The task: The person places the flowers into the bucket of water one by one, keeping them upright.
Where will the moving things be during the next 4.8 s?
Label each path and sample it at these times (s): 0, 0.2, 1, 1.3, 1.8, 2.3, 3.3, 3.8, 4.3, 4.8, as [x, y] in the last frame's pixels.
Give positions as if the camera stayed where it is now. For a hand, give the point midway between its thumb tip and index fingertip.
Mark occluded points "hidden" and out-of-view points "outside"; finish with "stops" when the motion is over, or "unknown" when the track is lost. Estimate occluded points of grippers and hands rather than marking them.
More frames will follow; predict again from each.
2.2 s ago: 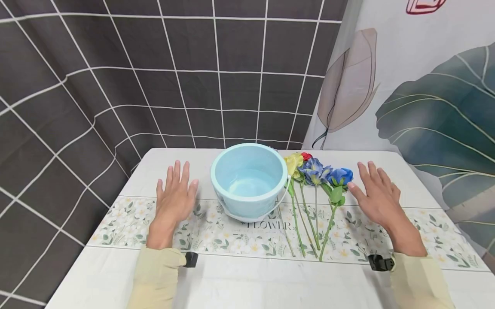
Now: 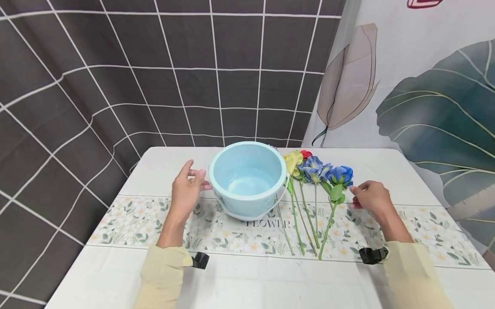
blue rose: [337, 189] [337, 189] [337, 189] [337, 189] [342, 187] [347, 184] [365, 168] [370, 156] [373, 142] [369, 122]
left hand: [198, 163] [200, 163] [205, 164] [206, 165] [206, 166] [206, 166] [207, 166] stops
right hand: [358, 190] [353, 196] [336, 210] [336, 211] unknown

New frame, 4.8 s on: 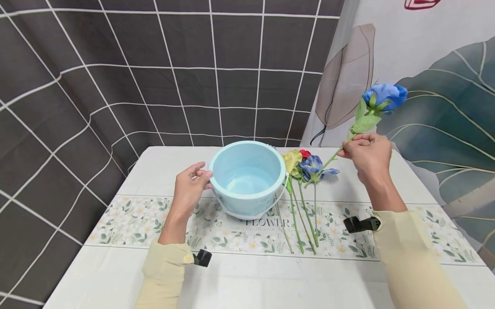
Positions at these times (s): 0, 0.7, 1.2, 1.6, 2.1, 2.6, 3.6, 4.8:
blue rose: [367, 121] [345, 101] [310, 90] [288, 93] [259, 104] [241, 126] [225, 153] [214, 160]
right hand: [352, 141] [329, 123] [300, 115] [282, 119] [261, 130] [249, 150] [240, 177] [241, 152]

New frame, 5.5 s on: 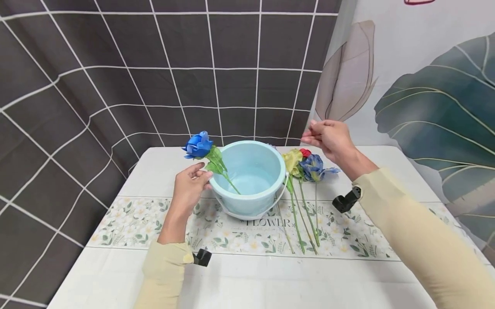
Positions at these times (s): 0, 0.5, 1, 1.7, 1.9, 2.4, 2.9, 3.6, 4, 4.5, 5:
blue-purple iris: [315, 178] [315, 178] [315, 178] [315, 178] [315, 178] [315, 178] [315, 174] [319, 174] [325, 172] [333, 164] [339, 157]
right hand: [313, 123] [332, 138] [333, 163] [323, 180] [323, 182] [319, 184] [317, 187] [320, 186] [327, 181] [333, 170] [336, 161]

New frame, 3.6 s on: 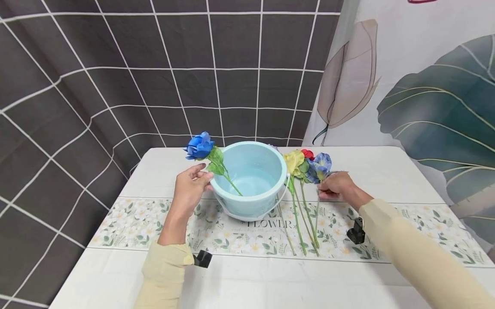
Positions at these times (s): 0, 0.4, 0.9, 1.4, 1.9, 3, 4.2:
blue-purple iris: [321, 176] [328, 171] [335, 162] [339, 154] [345, 137] [340, 105] [305, 91]
right hand: [322, 187] [329, 182] [335, 171] [338, 162] [341, 144] [335, 113] [299, 100]

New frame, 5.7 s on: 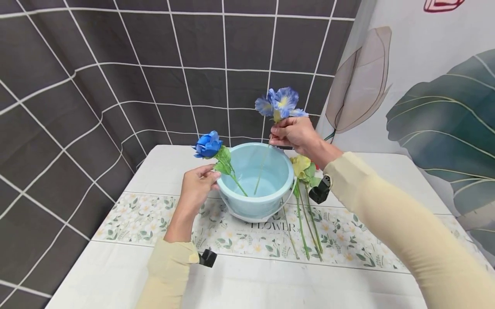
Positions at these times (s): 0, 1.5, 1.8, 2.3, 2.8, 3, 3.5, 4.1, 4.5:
blue-purple iris: [276, 120] [262, 147] stops
right hand: [274, 129] [264, 158] [265, 159] [265, 159] [273, 146] [280, 138] [308, 127] [326, 144] [326, 156]

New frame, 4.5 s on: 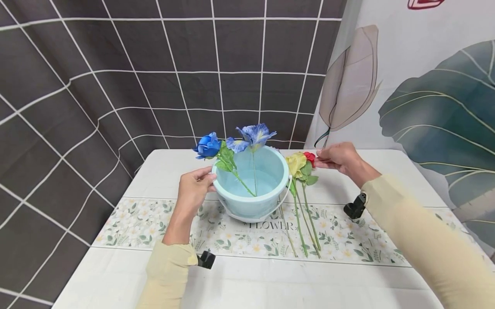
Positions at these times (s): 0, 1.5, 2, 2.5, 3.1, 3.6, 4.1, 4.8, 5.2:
red rose: [309, 160] [309, 160] [309, 160] [309, 160] [310, 160] [310, 159] [312, 156] [325, 141] [332, 134]
right hand: [320, 154] [308, 186] [307, 191] [308, 193] [309, 193] [309, 193] [310, 189] [319, 172] [322, 162]

